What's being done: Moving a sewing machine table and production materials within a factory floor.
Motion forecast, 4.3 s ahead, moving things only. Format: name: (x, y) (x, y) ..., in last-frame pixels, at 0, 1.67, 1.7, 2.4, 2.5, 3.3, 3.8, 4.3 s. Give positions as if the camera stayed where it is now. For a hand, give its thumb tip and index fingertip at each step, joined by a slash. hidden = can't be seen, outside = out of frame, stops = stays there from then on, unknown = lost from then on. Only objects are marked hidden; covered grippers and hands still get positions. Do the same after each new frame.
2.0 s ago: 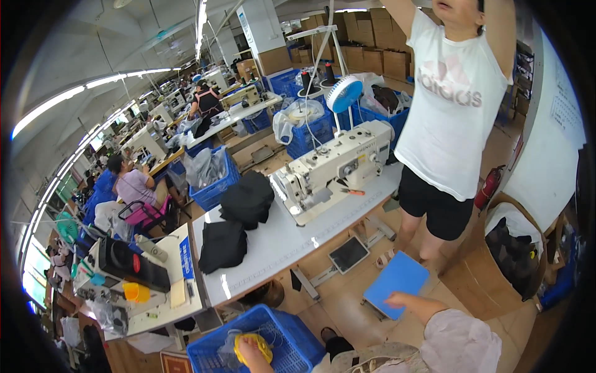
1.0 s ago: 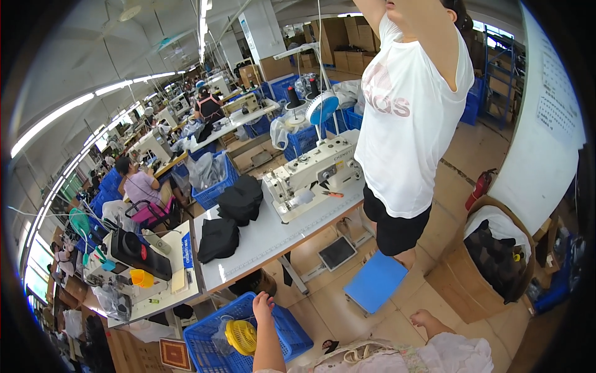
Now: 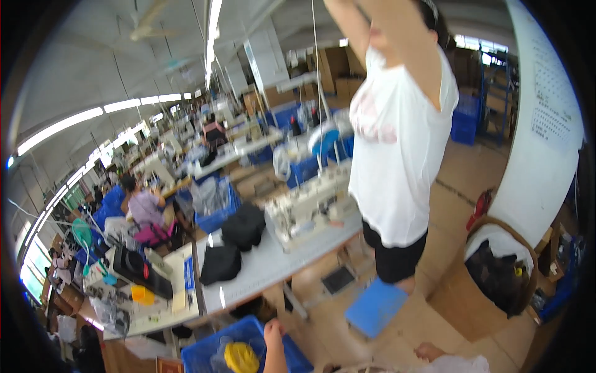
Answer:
left hand: (278, 323)/(279, 324) (279, 323)/(279, 321) (279, 323)/(279, 320) (279, 324)/(279, 322) (278, 324)/(279, 323) (275, 325)/(276, 324) (302, 309)/(302, 308) (328, 329)/(325, 328)

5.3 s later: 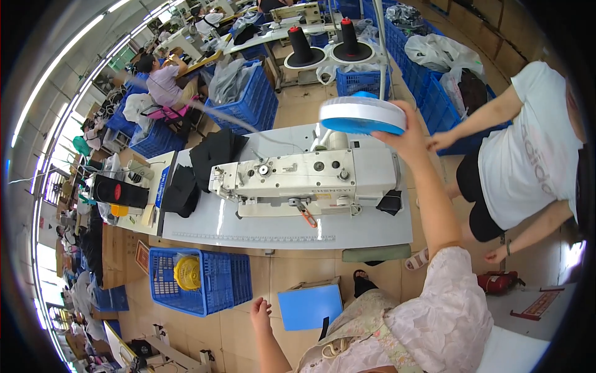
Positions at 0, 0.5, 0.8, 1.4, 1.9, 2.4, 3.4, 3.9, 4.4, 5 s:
blue and white fan: (362, 116) (304, 106) (285, 113) (304, 112) (308, 114) (286, 132) (282, 133) (282, 137) (301, 130) (300, 131)
left hand: (264, 301)/(263, 298) (271, 262)/(268, 259) (301, 161)/(298, 154) (296, 151)/(291, 141) (292, 157)/(293, 141) (286, 159)/(285, 148) (284, 145)/(287, 133) (283, 147)/(286, 135) (278, 147)/(285, 135) (277, 155)/(284, 151)
right hand: (374, 134)/(388, 107) (315, 121)/(327, 89) (297, 129)/(304, 98) (352, 115)/(341, 95) (306, 138)/(310, 124) (302, 133)/(303, 124) (294, 140)/(293, 129) unknown

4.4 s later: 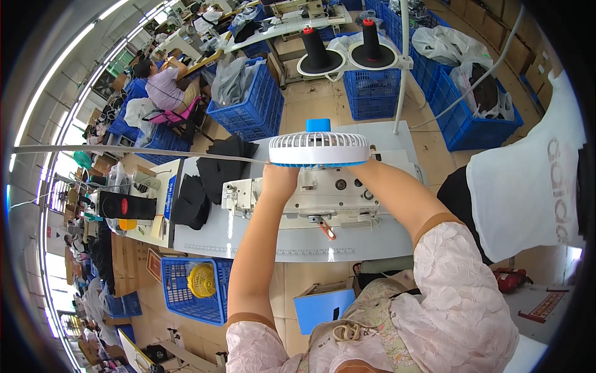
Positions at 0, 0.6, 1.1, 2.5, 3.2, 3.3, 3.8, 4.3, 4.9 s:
blue and white fan: (319, 150) (320, 154) hidden (313, 188) (313, 188) (313, 188) (313, 188) hidden hidden
left hand: (293, 165)/(299, 152) (293, 176)/(300, 171) (272, 166)/(274, 148) (263, 329)/(259, 325) (249, 358)/(242, 351) (247, 360)/(241, 353) (258, 361)/(258, 355) outside (240, 354)/(241, 347)

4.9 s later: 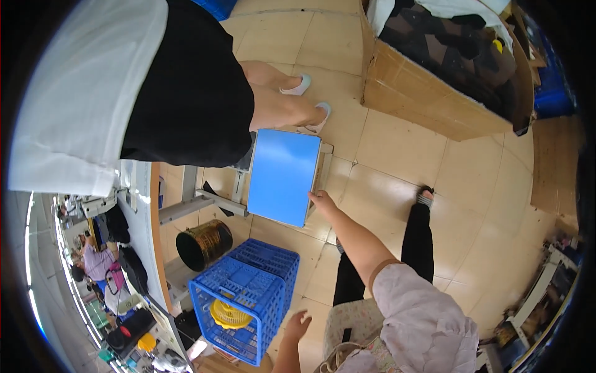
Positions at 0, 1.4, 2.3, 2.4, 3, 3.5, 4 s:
blue-topped stool: (283, 177) (379, 234) (477, 269) (484, 271) (516, 245) (518, 222) (492, 220)
left hand: (310, 319)/(305, 312) (348, 224)/(354, 224) (474, 248)/(468, 249) (476, 257)/(471, 256) (497, 227)/(494, 229) (491, 223)/(487, 226) (474, 244)/(470, 242)
right hand: (307, 192)/(314, 196) (406, 235)/(402, 236) (480, 279)/(473, 276) (488, 281)/(482, 276) (517, 263)/(514, 261) (531, 223)/(525, 221) (508, 197)/(497, 196)

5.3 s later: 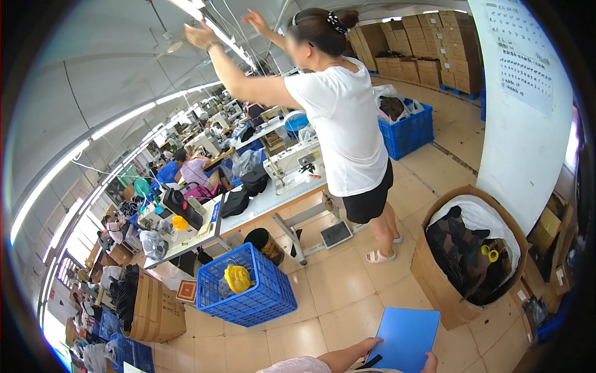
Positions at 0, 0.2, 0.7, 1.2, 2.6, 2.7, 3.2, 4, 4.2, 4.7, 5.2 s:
blue-topped stool: (404, 340) (404, 342) (394, 337) (372, 286) (423, 143) (428, 135) (461, 121) (521, 130) (533, 136) (566, 156) hidden
left hand: (384, 338)/(386, 343) (382, 338)/(383, 343) (372, 334)/(374, 339) (350, 293)/(352, 298) (409, 140)/(409, 146) (415, 130)/(415, 136) (452, 112)/(452, 118) (517, 120)/(517, 124) (529, 125)/(529, 129) (565, 145)/(565, 150) unknown
right hand: (427, 342)/(423, 340) (427, 353)/(424, 352) (420, 344)/(417, 344) (399, 286)/(397, 288) (437, 147)/(436, 148) (438, 140)/(437, 143) (470, 129)/(469, 130) (520, 139)/(518, 140) (532, 141)/(530, 142) (564, 161)/(563, 163) unknown

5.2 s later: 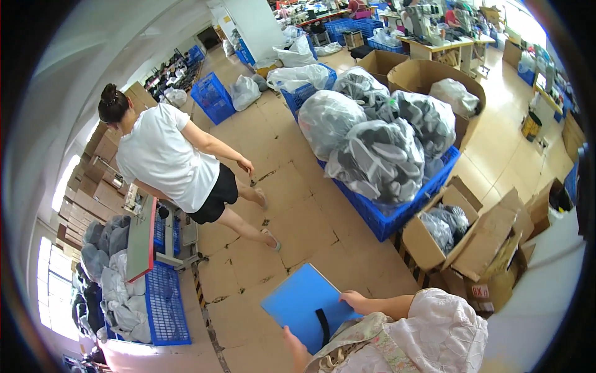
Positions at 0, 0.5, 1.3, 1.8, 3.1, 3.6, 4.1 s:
blue-topped stool: (311, 306) (271, 202) (246, 120) (243, 95) (303, 46) (327, 34) (352, 37)
left hand: (285, 328)/(291, 325) (249, 212)/(253, 218) (232, 127)/(236, 131) (231, 98)/(235, 101) (296, 45)/(297, 47) (321, 32)/(322, 34) (349, 35)/(349, 37)
right hand: (340, 298)/(339, 300) (295, 198)/(294, 201) (259, 115)/(259, 117) (254, 91)/(254, 94) (307, 47)/(307, 48) (332, 35)/(332, 36) (355, 38)/(356, 40)

